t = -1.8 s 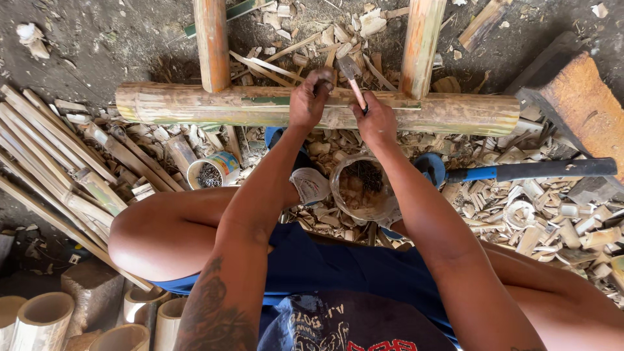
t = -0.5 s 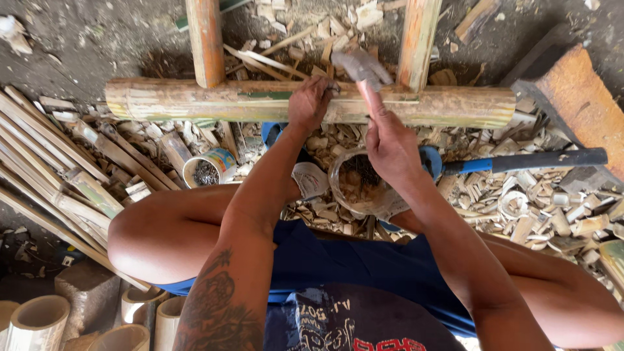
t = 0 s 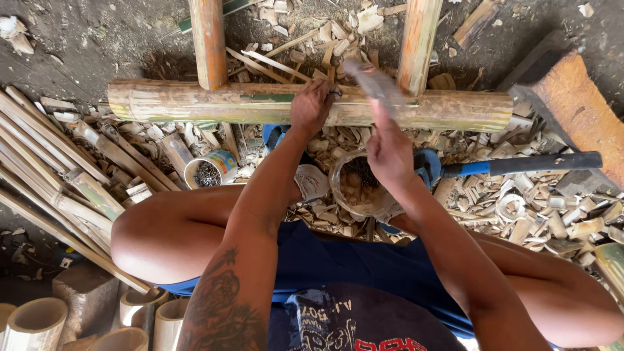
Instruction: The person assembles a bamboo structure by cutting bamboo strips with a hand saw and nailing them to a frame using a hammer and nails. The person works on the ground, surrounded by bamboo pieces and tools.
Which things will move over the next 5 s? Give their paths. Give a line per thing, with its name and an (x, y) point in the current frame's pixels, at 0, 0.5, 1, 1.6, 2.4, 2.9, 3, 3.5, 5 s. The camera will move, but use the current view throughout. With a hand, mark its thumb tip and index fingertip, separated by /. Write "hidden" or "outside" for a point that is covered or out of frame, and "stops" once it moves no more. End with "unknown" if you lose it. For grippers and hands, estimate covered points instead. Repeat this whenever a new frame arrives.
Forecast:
claw hammer with pink and black handle: (381, 115) (390, 113) (355, 96) (356, 95) (357, 94) (356, 94) (358, 95) (358, 96) (384, 111)
thin bamboo strip with green patches: (330, 99) (327, 105) (263, 105) stops
left hand: (334, 97)/(332, 92) (335, 106)/(337, 94) (277, 112)/(276, 100) (363, 179)/(363, 176) (360, 170)/(367, 167) (352, 142)/(358, 142) (354, 174)/(365, 168) (364, 187)/(374, 184) (342, 103)/(341, 100)
right hand: (370, 131)/(373, 99) (387, 123)/(397, 96) (346, 105)/(349, 100) (345, 105)/(347, 99) (344, 104)/(348, 98) (346, 104)/(351, 96) (346, 104)/(349, 98) (345, 105)/(348, 99) (385, 128)/(388, 93)

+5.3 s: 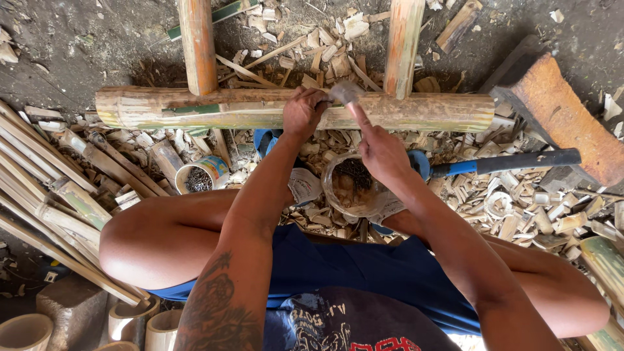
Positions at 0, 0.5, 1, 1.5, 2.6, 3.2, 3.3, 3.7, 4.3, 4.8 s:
claw hammer with pink and black handle: (364, 123) (370, 114) (363, 113) (393, 110) (396, 118) (393, 115) (394, 113) (394, 108) (337, 87) (238, 81)
thin bamboo strip with green patches: (253, 107) (253, 103) (255, 105) (282, 82) (294, 86) (294, 89) (295, 85) (295, 89) (290, 88) (282, 88)
left hand: (330, 104)/(329, 99) (328, 105)/(329, 99) (325, 105)/(325, 99) (289, 84)/(291, 76) (314, 84)/(303, 88) (309, 86)/(302, 87) (309, 85)/(300, 83) (310, 81)/(302, 87) (295, 110)/(282, 76) (275, 130)/(266, 94)
right hand: (365, 140)/(362, 105) (367, 131)/(365, 102) (365, 134)/(369, 101) (387, 123)/(400, 95) (396, 124)/(402, 116) (388, 122)/(397, 116) (388, 122)/(397, 115) (387, 117)/(395, 113) (336, 99)/(334, 78) (242, 86)/(217, 70)

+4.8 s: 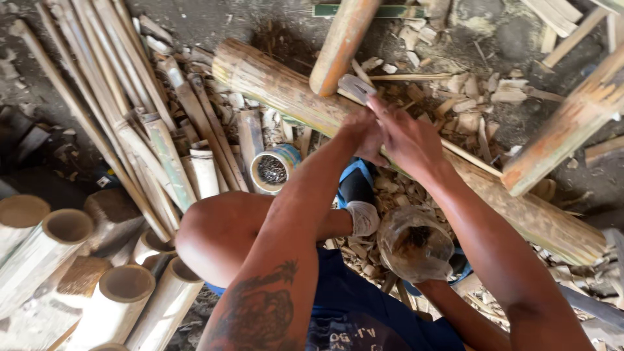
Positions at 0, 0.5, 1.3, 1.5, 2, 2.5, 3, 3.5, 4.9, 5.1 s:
claw hammer with pink and black handle: (388, 115) (380, 108) (401, 84) (454, 57) (404, 104) (421, 73) (525, 135) (539, 194) (562, 163) (550, 172)
thin bamboo strip with green patches: (419, 134) (415, 131) (404, 124) (405, 124) (410, 129) (407, 131) (419, 140) (413, 130) stops
left hand: (384, 167)/(393, 124) (380, 164)/(384, 131) (379, 168)/(399, 109) (379, 170)/(399, 111) (381, 168)/(400, 114) (382, 171)/(399, 116) (397, 177)/(423, 126) (440, 204)/(459, 147) stops
right hand: (387, 120)/(374, 93) (385, 115)/(378, 90) (422, 58)/(421, 42) (444, 35)/(446, 25) (425, 74)/(418, 76) (415, 68)/(411, 66) (522, 132)/(531, 110) (542, 199)/(544, 176) (559, 171)/(548, 158) (554, 176)/(545, 159)

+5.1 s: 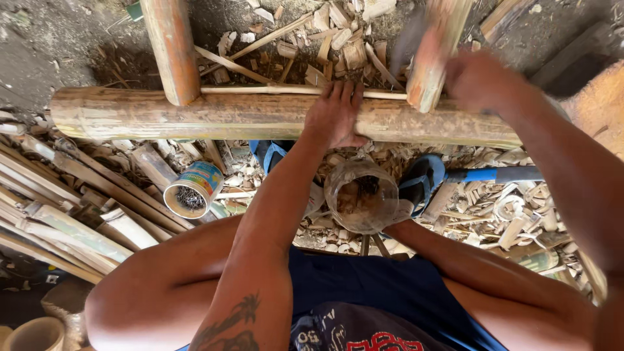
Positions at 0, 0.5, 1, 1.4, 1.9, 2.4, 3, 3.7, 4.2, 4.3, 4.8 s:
claw hammer with pink and black handle: (450, 60) (454, 56) (405, 55) (358, 63) (382, 23) (357, 48) (501, 90) hidden hidden hidden hidden
thin bamboo strip with green patches: (303, 90) (303, 92) (310, 88) (316, 97) (320, 95) (317, 91) (311, 71) (326, 53) stops
wide green bamboo slat: (83, 234) (83, 234) (83, 234) (83, 234) (83, 234) (83, 234) (83, 234) (83, 234) (150, 314) (154, 301) (158, 294)
left hand: (368, 148)/(358, 84) (367, 149)/(357, 84) (326, 142)/(307, 78) (309, 145)/(288, 82) (310, 147)/(290, 85) (310, 144)/(289, 82) (313, 136)/(294, 75) (137, 132)/(119, 116) (142, 304)/(142, 295) (143, 317)/(138, 312) (142, 339)/(149, 332)
right hand: (454, 64)/(441, 48) (450, 61)/(440, 49) (406, 55)/(402, 48) (376, 44)/(374, 49) (385, 26)/(383, 30) (370, 21)/(371, 22) (484, 76)/(495, 72) (175, 197)/(147, 185) (175, 271)/(160, 257) (164, 286)/(150, 269) outside

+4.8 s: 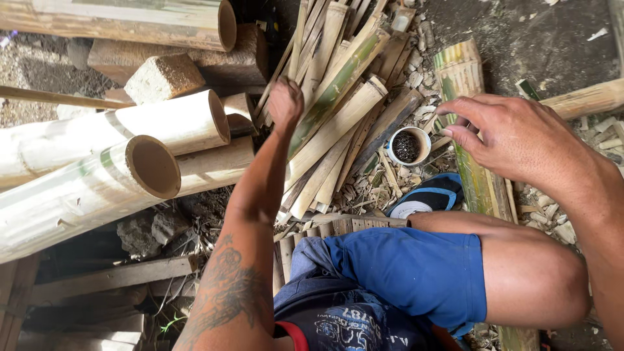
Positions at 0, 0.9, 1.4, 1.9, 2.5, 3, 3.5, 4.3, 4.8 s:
long pale bamboo strip: (297, 49) outside outside outside outside outside outside outside outside
left hand: (291, 79)/(289, 82) outside outside outside outside outside outside outside outside
right hand: (447, 133)/(445, 108) outside outside outside outside outside outside outside outside

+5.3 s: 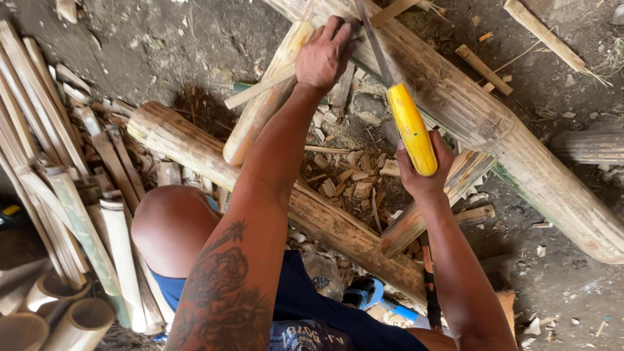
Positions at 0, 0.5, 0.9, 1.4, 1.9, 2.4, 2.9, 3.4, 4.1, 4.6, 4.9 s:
long pale bamboo strip: (317, 56) (314, 62) (313, 57) (314, 58) (316, 53) (318, 56) (323, 53) (321, 52) (332, 42) (336, 44) (314, 33)
hand saw with yellow handle: (395, 88) (382, 63) (397, 109) (383, 83) (364, 46) (361, 30) (364, 31) (376, 54) (385, 34) (401, 69) (411, 58)
left hand: (356, 40)/(350, 30) (351, 38)/(350, 26) (349, 38)/(345, 25) (349, 41)/(337, 28) (345, 42)/(328, 33) (350, 39)/(339, 28) (351, 41)/(339, 32) (351, 39)/(340, 33) (359, 30)/(352, 20) (357, 33)/(353, 17) outside
right hand: (403, 140)/(411, 139) (398, 127)/(400, 125) (405, 153)/(406, 152) (392, 137)/(397, 130) (377, 107)/(381, 106) (382, 104)/(383, 102) (379, 102)/(380, 100) (391, 116)/(391, 114) (395, 96)/(395, 89) (408, 131)/(410, 124) (414, 113)/(413, 105)

